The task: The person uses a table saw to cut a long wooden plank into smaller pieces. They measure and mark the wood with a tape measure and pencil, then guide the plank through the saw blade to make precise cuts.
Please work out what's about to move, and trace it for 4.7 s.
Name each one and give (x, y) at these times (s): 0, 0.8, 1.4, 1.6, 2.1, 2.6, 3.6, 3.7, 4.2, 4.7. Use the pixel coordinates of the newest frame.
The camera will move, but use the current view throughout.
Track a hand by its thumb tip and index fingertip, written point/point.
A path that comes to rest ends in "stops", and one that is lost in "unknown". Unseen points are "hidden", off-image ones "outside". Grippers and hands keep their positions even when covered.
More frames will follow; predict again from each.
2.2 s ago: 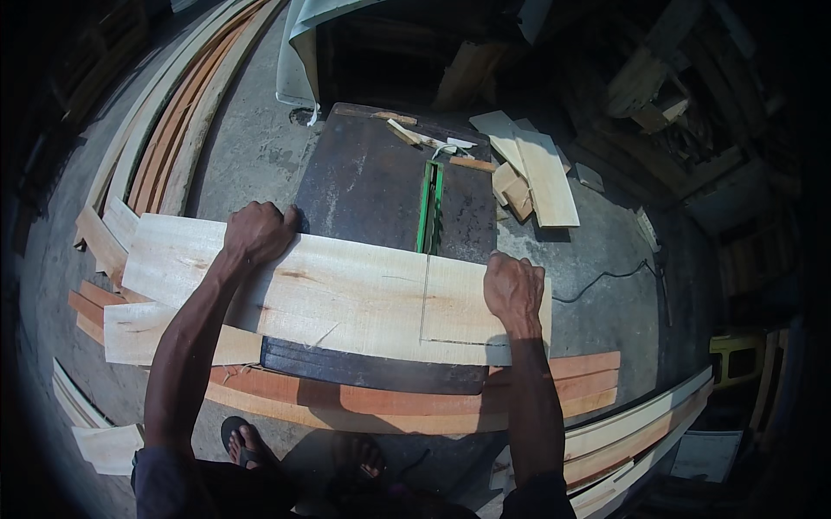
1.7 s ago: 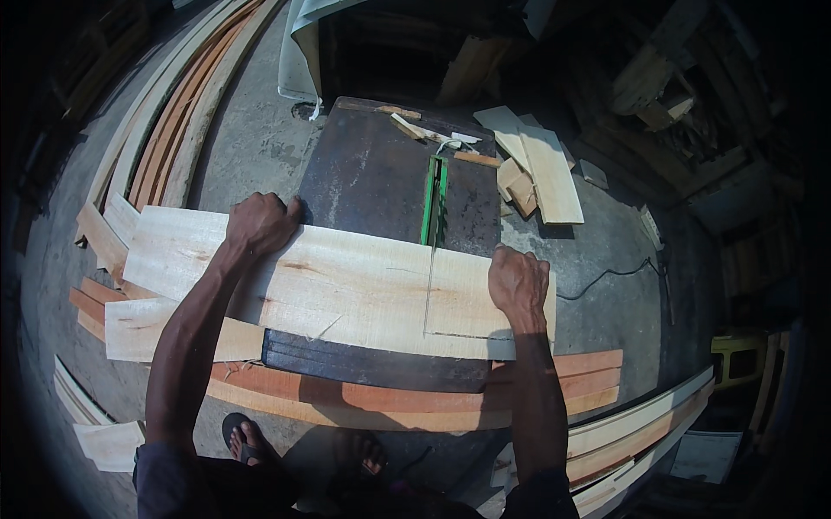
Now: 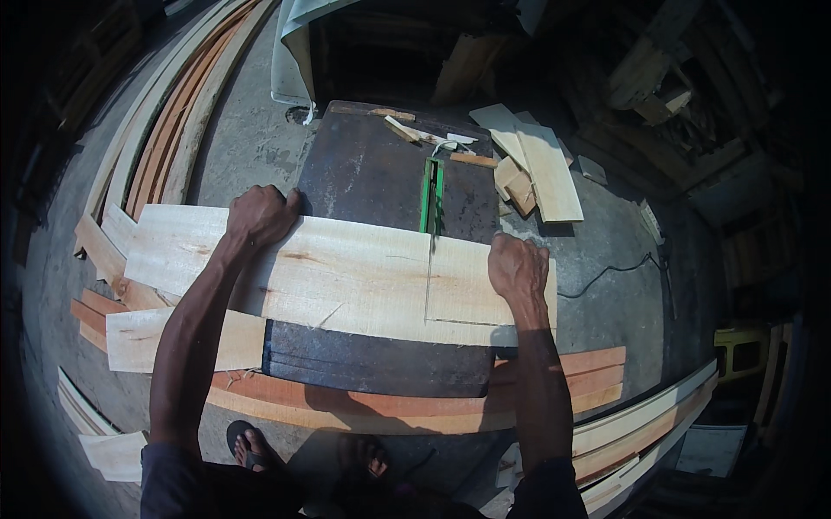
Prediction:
pale plank with notch cut: (340, 275) (340, 260) (340, 253) (340, 252) (339, 250) stops
left hand: (296, 192)/(271, 213) (300, 178)/(275, 197) (301, 171)/(277, 192) (301, 170)/(277, 191) (300, 169)/(277, 191) (299, 169)/(277, 190) (299, 166)/(276, 184) (299, 166)/(276, 182) (299, 164)/(277, 178) (297, 167)/(277, 186)
right hand: (500, 237)/(502, 260) (500, 223)/(502, 248) (500, 217)/(502, 242) (500, 216)/(502, 240) (499, 215)/(501, 236) stops

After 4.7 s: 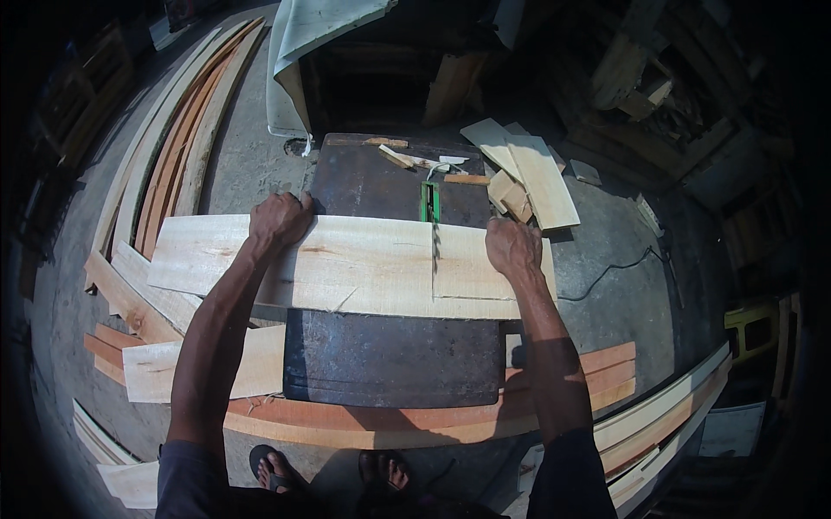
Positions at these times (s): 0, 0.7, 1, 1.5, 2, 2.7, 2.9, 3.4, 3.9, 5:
pale plank with notch cut: (353, 265) (354, 357) (394, 362) (308, 315) (413, 348) (475, 353) (476, 347) (479, 337) (479, 320) (480, 285)
left hand: (307, 195)/(289, 214) (290, 267)/(272, 295) (249, 245)/(240, 287) (452, 386)/(447, 388) (232, 300)/(251, 316) (300, 306)/(295, 288) (300, 301)/(298, 289) (301, 289)/(298, 279) (304, 272)/(299, 258) (311, 235)/(303, 222)
right hand: (496, 221)/(501, 242) (510, 297)/(511, 304) (610, 407)/(625, 390) (389, 438)/(412, 372) (487, 366)/(504, 352) (503, 299)/(515, 312) (503, 291)/(521, 315) (501, 276)/(515, 299) (501, 262)/(514, 286) (497, 227)/(510, 249)

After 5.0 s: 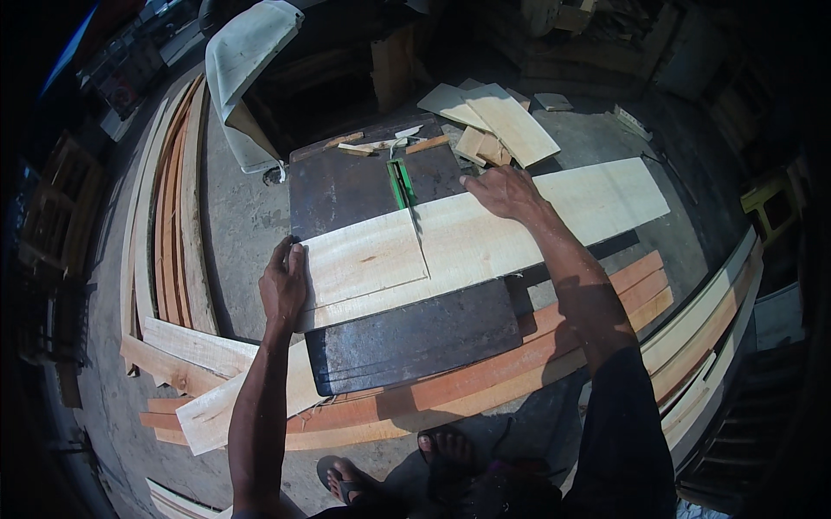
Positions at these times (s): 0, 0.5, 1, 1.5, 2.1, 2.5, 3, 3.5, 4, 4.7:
pale plank with notch cut: (467, 240) (466, 233) (464, 227) (462, 223) (473, 256) (491, 332) (508, 374) (562, 409) (554, 388) (477, 384)
rectangular pale wood offcut: hidden hidden hidden hidden hidden hidden (351, 327) (216, 155) (539, 214) (539, 214)
left hand: (296, 246)/(288, 238) (296, 239)/(288, 233) (294, 234)/(285, 228) (294, 230)/(286, 225) (295, 262)/(289, 251) (302, 313)/(287, 312) (265, 311)/(225, 297) (114, 207)/(123, 196) (410, 303)/(299, 222) (398, 334)/(374, 309)
right hand: (465, 181)/(488, 198) (463, 175)/(486, 190) (461, 169)/(482, 183) (460, 166)/(480, 182) (475, 194)/(498, 216) (507, 259)/(530, 287) (561, 312)/(563, 329) (661, 387)/(641, 391) (638, 385)/(623, 389) (530, 431)/(549, 395)

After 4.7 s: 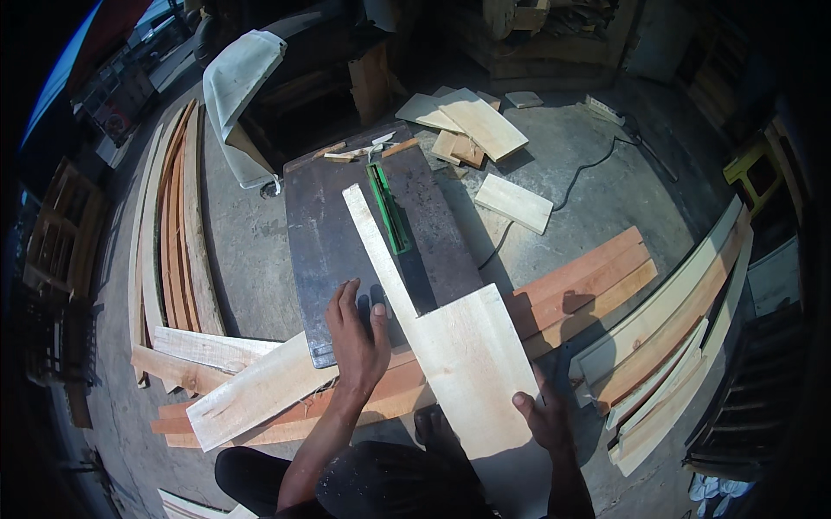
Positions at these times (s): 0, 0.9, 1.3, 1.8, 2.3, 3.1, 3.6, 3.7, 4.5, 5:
pale plank with notch cut: (461, 357) (444, 332) (440, 324) (439, 320) (439, 320) (454, 319) (455, 325) (450, 327) (408, 375) (479, 333)
left hand: (379, 305)/(360, 288) (409, 342)/(395, 302) (407, 336)/(391, 293) (406, 329)/(387, 290) (401, 328)/(386, 286) (362, 293)/(373, 276) (337, 296)/(429, 267) (347, 297)/(432, 267) (406, 369)/(418, 331) (416, 301)/(445, 297)
right hand: (515, 398)/(532, 364) (496, 361)/(514, 329) (492, 354)/(511, 327) (488, 346)/(506, 325) (488, 346)/(508, 321) (497, 393)/(527, 353) (480, 439)/(483, 412) (478, 442)/(479, 418) (485, 422)/(513, 387) (535, 375)/(549, 331)

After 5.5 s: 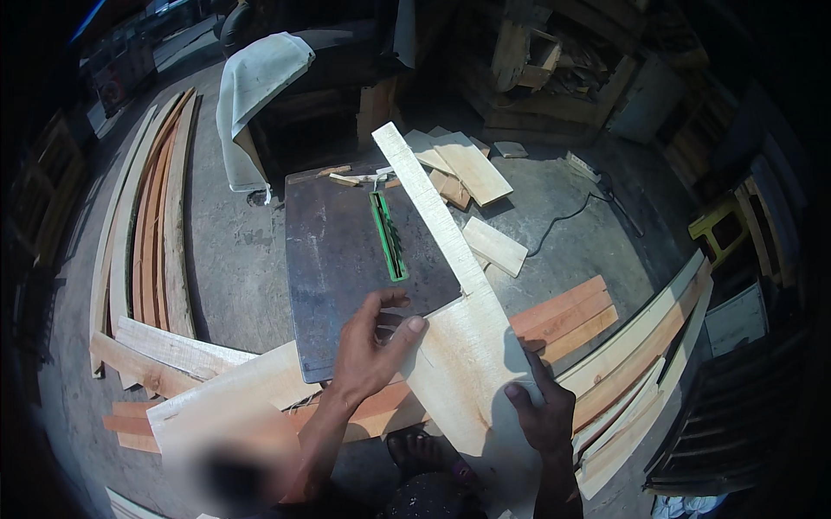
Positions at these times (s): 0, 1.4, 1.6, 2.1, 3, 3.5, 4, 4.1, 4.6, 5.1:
pale plank with notch cut: (467, 357) (281, 286) (161, 392) (190, 518) (209, 476) (209, 476) (209, 476) (209, 476) (209, 476) hidden
pale plank with narrow tongue: hidden outside outside outside outside outside (165, 500) stops
left hand: (419, 321)/(406, 305) (271, 458)/(294, 409) (161, 474)/(179, 447) outside outside outside outside outside outside outside
right hand: (508, 391)/(528, 355) (249, 411)/(240, 336) (210, 474)/(166, 429) (265, 467)/(239, 438) (284, 464)/(258, 428) (274, 481)/(242, 442) (280, 474)/(249, 442) (281, 475)/(248, 442) (293, 460)/(264, 428) (267, 467)/(236, 431)

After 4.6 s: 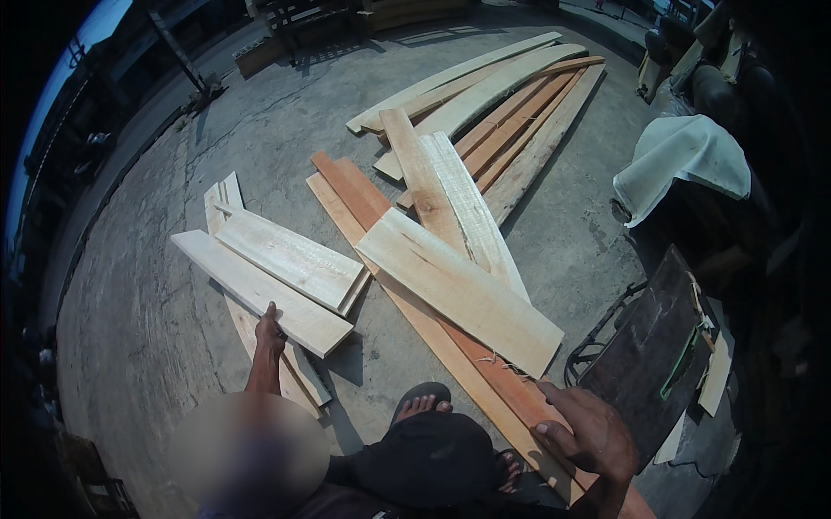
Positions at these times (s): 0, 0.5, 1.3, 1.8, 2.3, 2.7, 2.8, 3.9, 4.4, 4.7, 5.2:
pale plank with notch cut: (351, 293) hidden hidden hidden hidden hidden hidden (292, 283) (302, 246) (292, 228) (303, 235)
pale plank with narrow tongue: (292, 258) (292, 258) (292, 258) (292, 258) (292, 258) (292, 258) (292, 258) (293, 258) (303, 235) (285, 234) (280, 261)
long plain pale plank: (264, 293) (261, 236) (556, 473) (534, 443) (525, 433) stops
wide pale plank with brown streak: (461, 288) (461, 288) (461, 288) (461, 288) (455, 290) (455, 288) (458, 286) (422, 271) stops
left hand: (266, 302)/(274, 309) (244, 281)/(258, 265) (498, 428)/(516, 395) (470, 302)/(466, 314) (438, 259)/(421, 239) (409, 226)/(375, 216) (400, 223)/(364, 219) (294, 281)/(300, 285) (304, 250)/(317, 257) (337, 235)/(318, 261) (281, 283)/(287, 277)
right hand: (544, 429)/(550, 385) (541, 419)/(551, 371) outside/(643, 511) (560, 492)/(552, 479) outside (530, 485)/(545, 480) (540, 478)/(557, 471) (546, 454)/(569, 444) (543, 451)/(564, 443) (545, 453)/(565, 442) (546, 451)/(558, 441)

